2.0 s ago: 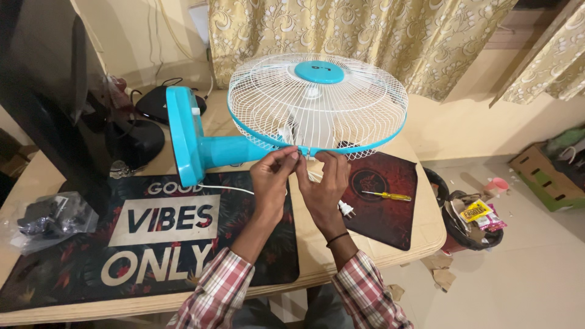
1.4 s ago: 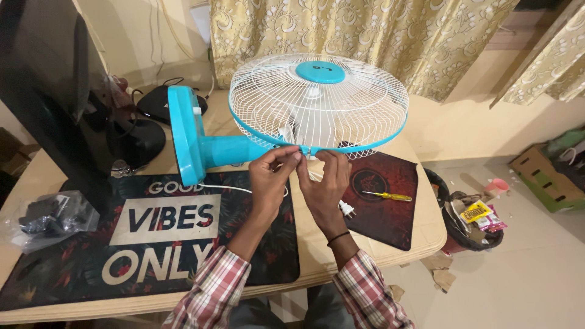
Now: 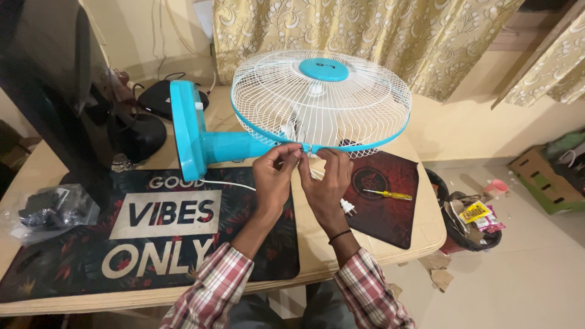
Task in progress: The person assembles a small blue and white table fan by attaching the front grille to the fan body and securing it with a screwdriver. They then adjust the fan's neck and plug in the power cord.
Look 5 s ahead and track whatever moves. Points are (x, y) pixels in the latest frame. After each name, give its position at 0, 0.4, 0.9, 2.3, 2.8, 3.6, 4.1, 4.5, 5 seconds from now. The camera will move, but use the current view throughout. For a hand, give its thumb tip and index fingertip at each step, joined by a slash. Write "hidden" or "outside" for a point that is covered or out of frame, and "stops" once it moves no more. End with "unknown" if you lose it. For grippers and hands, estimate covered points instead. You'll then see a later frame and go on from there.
left hand: (298, 154)/(299, 147) (295, 153)/(297, 147) (295, 155)/(282, 151) (295, 154)/(293, 147) (296, 148)/(297, 147) (296, 148)/(298, 156) (290, 149)/(296, 158) (289, 153)/(292, 155) (290, 152)/(297, 156)

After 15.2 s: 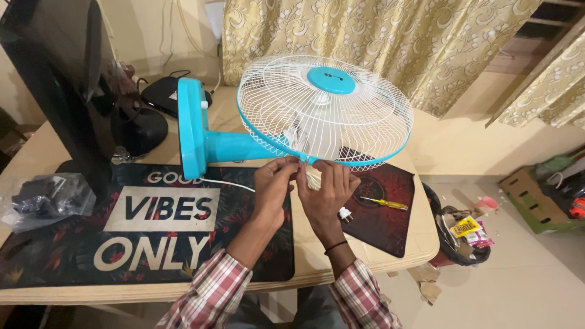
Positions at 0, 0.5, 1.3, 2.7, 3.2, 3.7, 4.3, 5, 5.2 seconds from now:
blue and white table fan: (303, 117) (303, 119) (305, 118) (304, 118) (301, 116) (306, 120) (317, 131) (312, 128) (312, 129)
yellow screwdriver: (386, 203) (386, 203) (386, 203) (385, 204) (383, 199) (461, 138) (443, 155) (321, 201) (313, 195)
left hand: (295, 162)/(299, 163) (291, 160)/(297, 163) (296, 158)/(298, 164) (292, 156)/(293, 157) (284, 152)/(287, 154) (274, 152)/(278, 154) (260, 150)/(265, 154) stops
right hand: (302, 165)/(316, 165) (301, 164)/(315, 166) (301, 165)/(313, 163) (385, 198)/(389, 189) (388, 203)/(391, 199) (445, 129)/(438, 141) (421, 146)/(411, 148) (326, 215)/(326, 198) (314, 203)/(321, 192)

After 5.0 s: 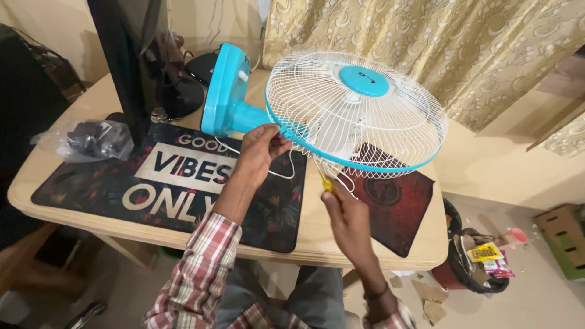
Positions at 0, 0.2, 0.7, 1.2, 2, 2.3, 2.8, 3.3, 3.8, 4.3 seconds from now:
yellow screwdriver: (325, 182) (318, 172) (319, 163) (316, 155) (317, 151) (313, 149) (312, 159) stops
right hand: (328, 198)/(332, 183) (318, 183)/(327, 174) (324, 177)/(327, 163) (321, 166)/(321, 152) (322, 166)/(322, 150) (315, 162)/(316, 147) (314, 164)/(328, 162) (316, 163)/(320, 152) (317, 166)/(332, 158) (316, 164)/(322, 163)

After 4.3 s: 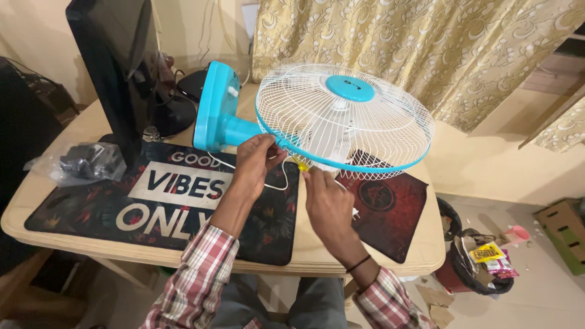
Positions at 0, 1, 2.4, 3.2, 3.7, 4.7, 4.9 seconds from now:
right hand: (306, 175)/(312, 173) (310, 170)/(319, 168) (313, 184)/(312, 167) (306, 172)/(312, 171) (317, 178)/(317, 162) (310, 173)/(314, 166) (309, 170)/(312, 163)

